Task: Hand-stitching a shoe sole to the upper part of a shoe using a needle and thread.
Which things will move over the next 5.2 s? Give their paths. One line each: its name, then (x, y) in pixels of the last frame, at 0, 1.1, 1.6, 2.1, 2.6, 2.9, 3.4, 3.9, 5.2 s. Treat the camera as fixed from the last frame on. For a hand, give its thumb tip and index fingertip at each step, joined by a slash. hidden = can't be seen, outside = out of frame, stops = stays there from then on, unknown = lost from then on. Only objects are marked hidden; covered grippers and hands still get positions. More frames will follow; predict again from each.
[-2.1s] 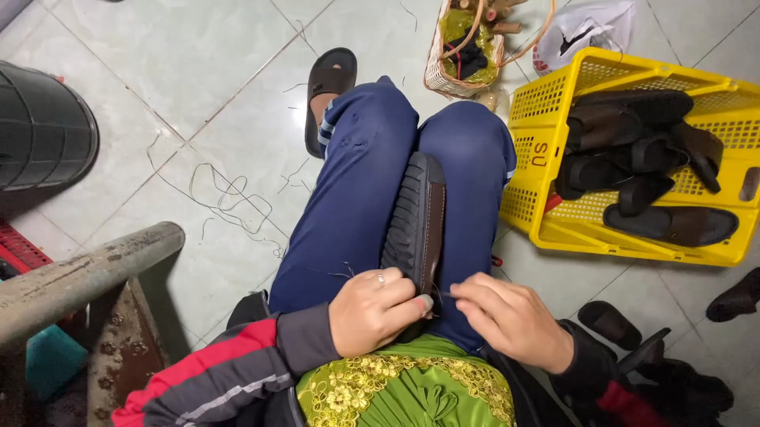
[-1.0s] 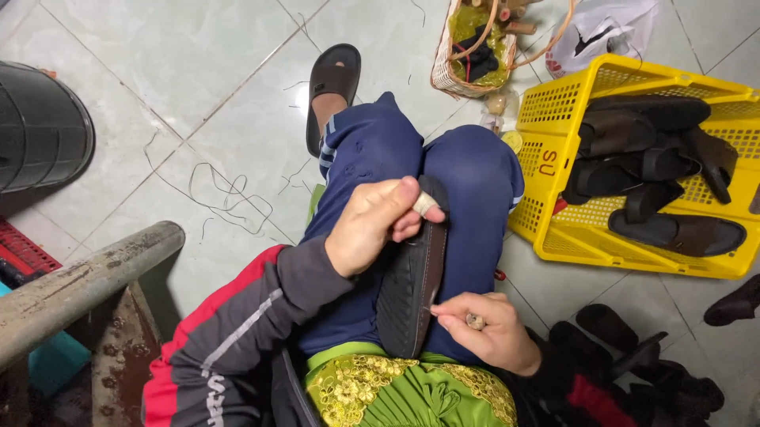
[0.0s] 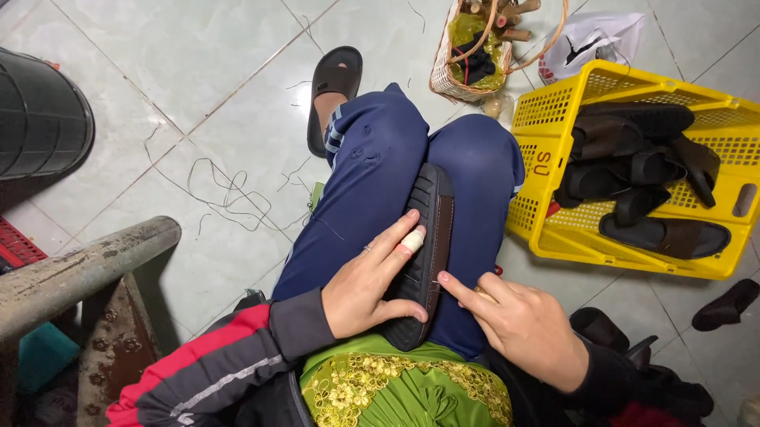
wooden-handled stitching awl: (477, 292) (465, 290) (452, 284) (459, 293) (527, 294) (464, 309) (456, 302) (456, 294) (468, 302)
thin stitching thread: (332, 231) (332, 231) (379, 293) (377, 278) (417, 277) (415, 271) (389, 272) (391, 271) (433, 247)
left hand: (427, 321)/(423, 231) (427, 318)/(425, 233) (399, 319)/(390, 314) (403, 287)/(408, 283) (384, 277)/(397, 254) (367, 279)/(392, 248) (433, 311)/(435, 307) (440, 311)/(434, 304) (397, 180)/(409, 215)
right hand: (474, 307)/(444, 273) (462, 306)/(438, 276) (451, 300)/(451, 279) (443, 299)/(449, 277) (528, 309)/(490, 271) (467, 329)/(453, 301) (464, 313)/(458, 298) (465, 307)/(460, 289) (451, 314)/(445, 288)

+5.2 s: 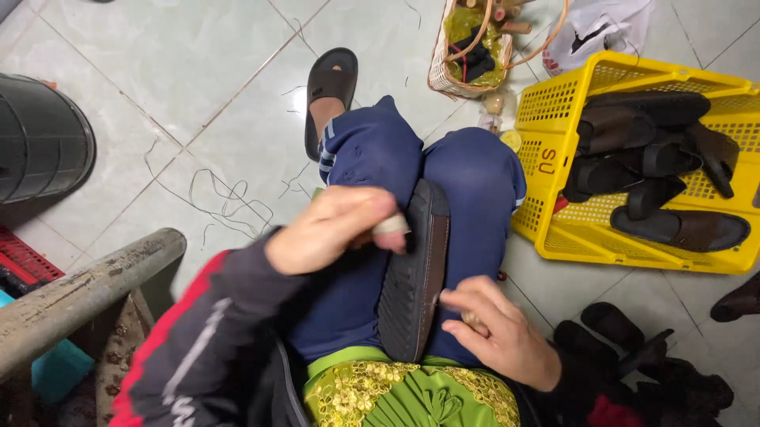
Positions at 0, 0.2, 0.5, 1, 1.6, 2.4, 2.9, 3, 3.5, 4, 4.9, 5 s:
black-soled brown sandal: (414, 270) (414, 270) (417, 277) (412, 271) (410, 265) (422, 273) (419, 255) (419, 255) (422, 265) (411, 268) (420, 280) (420, 277)
wooden-handled stitching awl: (468, 317) (457, 300) (461, 305) (440, 294) (455, 300) (490, 308) (456, 302) (454, 304) (487, 309) (481, 324) (477, 298) (476, 296)
thin stitching thread: (422, 273) (367, 265) (307, 271) (307, 271) (365, 293) (414, 288) (385, 284) (385, 283) (412, 289) (429, 283) (336, 252) (336, 252)
left hand: (383, 201)/(398, 235) (297, 189)/(292, 161) (412, 326)/(412, 252) (414, 328)/(415, 248) (394, 296)/(399, 286) (395, 313)/(396, 280) (420, 329)/(429, 317) (419, 328)/(429, 318) (401, 304)/(391, 299) (413, 211)/(415, 238) (422, 325)/(421, 240) (425, 322)/(420, 236)
right hand: (450, 329)/(443, 302) (461, 321)/(455, 284) (460, 317)/(441, 288) (437, 305)/(437, 286) (439, 309)/(446, 282) (487, 316)/(484, 303) (468, 310)/(459, 297) (465, 311)/(458, 301) (466, 325)/(464, 288) (465, 335)/(453, 328) (467, 313)/(444, 283) (464, 311)/(442, 282)

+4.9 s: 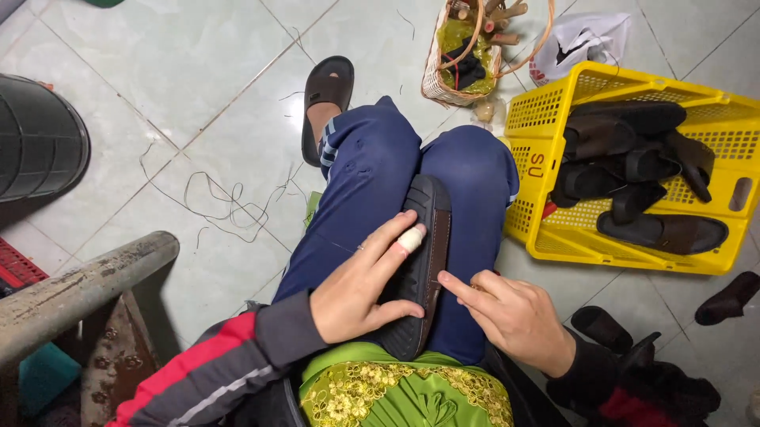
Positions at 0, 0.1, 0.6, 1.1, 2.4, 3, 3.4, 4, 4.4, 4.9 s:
black-soled brown sandal: (420, 267) (420, 265) (416, 255) (412, 264) (412, 261) (413, 256) (422, 240) (419, 246) (419, 242) (419, 257)
wooden-handled stitching awl: (475, 288) (474, 286) (470, 283) (434, 280) (451, 285) (482, 291) (478, 287) (457, 291) (461, 293) (454, 288)
thin stitching thread: (338, 246) (338, 246) (338, 246) (338, 246) (398, 276) (400, 271) (393, 261) (430, 284) (389, 265) (427, 286)
left hand: (422, 314)/(421, 229) (424, 311)/(419, 226) (417, 306)/(415, 222) (412, 307)/(412, 227) (401, 277)/(398, 258) (378, 278)/(384, 252) (439, 295)/(455, 280) (423, 304)/(425, 291) (440, 304)/(450, 282) (402, 277)/(404, 264)
right hand: (466, 304)/(442, 274) (462, 302)/(441, 273) (468, 300)/(440, 270) (432, 293)/(431, 272) (437, 293)/(441, 267) (480, 304)/(447, 280) (477, 296)/(474, 281) (463, 299)/(460, 289) stops

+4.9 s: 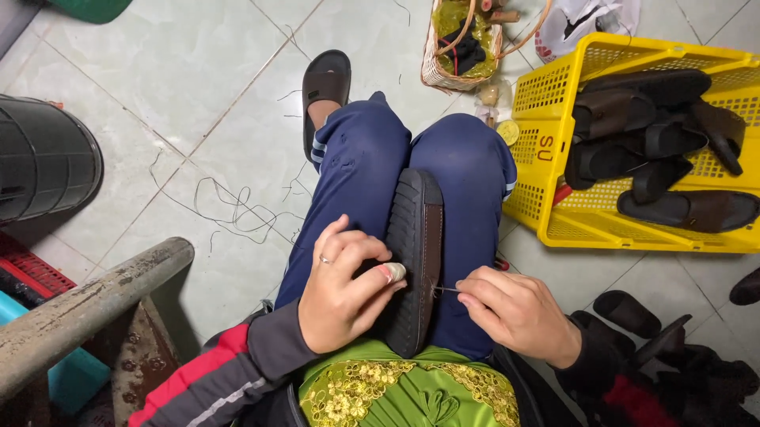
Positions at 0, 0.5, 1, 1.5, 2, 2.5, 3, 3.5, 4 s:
wooden-handled stitching awl: (455, 289) (458, 283) (458, 287) (477, 298) (492, 290) (478, 297) (479, 280) (475, 268) (468, 282)
thin stitching thread: (427, 288) (432, 280) (434, 282) (438, 275) (405, 273) (423, 260) (376, 242) (336, 227) (336, 227)
left hand: (399, 282)/(399, 269) (401, 289)/(397, 252) (404, 290)/(402, 256) (402, 290)/(401, 256) (381, 291)/(374, 294) (392, 191)/(420, 210) (305, 214)/(322, 166) (425, 304)/(408, 215) (415, 310)/(413, 226)
right hand: (465, 299)/(462, 291) (468, 293)/(465, 284) (468, 300)/(464, 290) (483, 302)/(479, 294) (466, 311)/(472, 249) (454, 302)/(444, 292) (479, 293)/(470, 263) (464, 284)/(438, 257) (452, 293)/(438, 261)

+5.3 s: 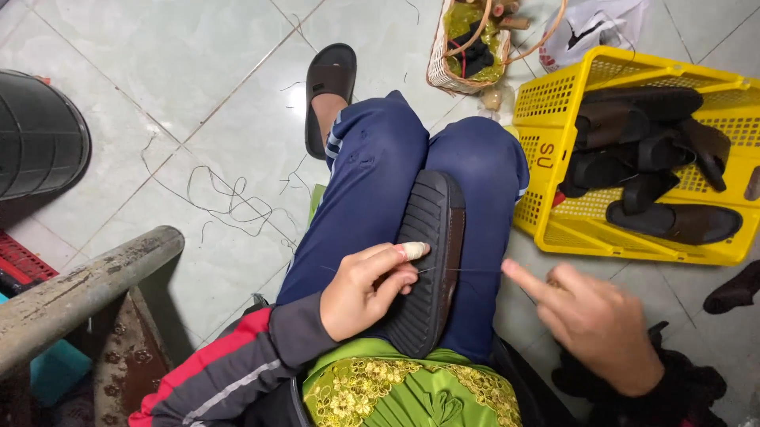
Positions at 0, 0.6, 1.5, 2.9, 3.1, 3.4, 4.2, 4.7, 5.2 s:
wooden-handled stitching awl: (551, 285) (478, 287) (492, 291) (476, 283) (466, 285) (472, 276) (463, 277) (485, 280) (456, 264)
thin stitching thread: (445, 270) (389, 273) (432, 284) (338, 240) stops
left hand: (408, 273)/(423, 248) (443, 301)/(455, 285) (411, 296)/(399, 289) (435, 299)/(434, 233) (437, 301)/(427, 217) (426, 293)/(416, 215) (421, 296)/(415, 217) (424, 304)/(418, 218) (436, 300)/(422, 211)
right hand: (544, 298)/(512, 261) (483, 299)/(480, 280) (471, 315)/(473, 260) (478, 300)/(468, 273) (475, 301)/(460, 273) (472, 289)/(448, 261) (468, 288)/(439, 260) (477, 295)/(447, 259) (456, 279)/(456, 261)

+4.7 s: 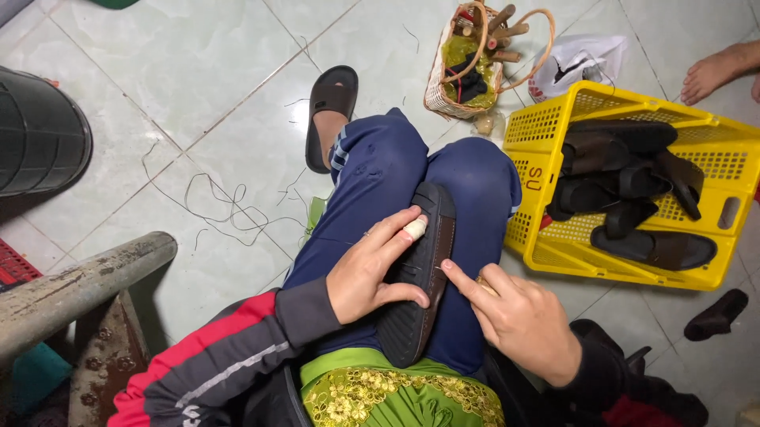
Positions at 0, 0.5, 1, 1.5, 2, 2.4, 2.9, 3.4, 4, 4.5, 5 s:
black-soled brown sandal: (420, 273) (426, 267) (423, 264) (423, 272) (425, 274) (424, 253) (421, 262) (419, 259) (417, 267) (418, 274) (418, 274)
wooden-handled stitching awl: (484, 285) (457, 269) (455, 273) (476, 282) (480, 306) (463, 276) (470, 294) (462, 274) (492, 280) (487, 295) (475, 278)
thin stitching thread: (338, 241) (338, 241) (393, 295) (403, 275) (410, 279) (402, 265) (426, 283) (422, 274) (433, 279) (445, 251) (395, 246)
left hand: (426, 306)/(424, 222) (438, 302)/(429, 215) (407, 310)/(416, 303) (404, 280)/(407, 254) (375, 292)/(401, 258) (441, 295)/(448, 287) (439, 292)/(438, 283) (440, 291)/(437, 284) (405, 279)/(397, 276) (446, 161)/(465, 182) (331, 223)/(367, 174)
right hand: (476, 300)/(449, 264) (456, 284)/(457, 266) (452, 286)/(455, 268) (470, 293)/(447, 265) (476, 322)/(449, 294) (472, 289)/(472, 275) (470, 307)/(464, 296) (470, 286)/(468, 271) (468, 298)/(478, 247) (461, 298)/(454, 291) (473, 295)/(469, 261)

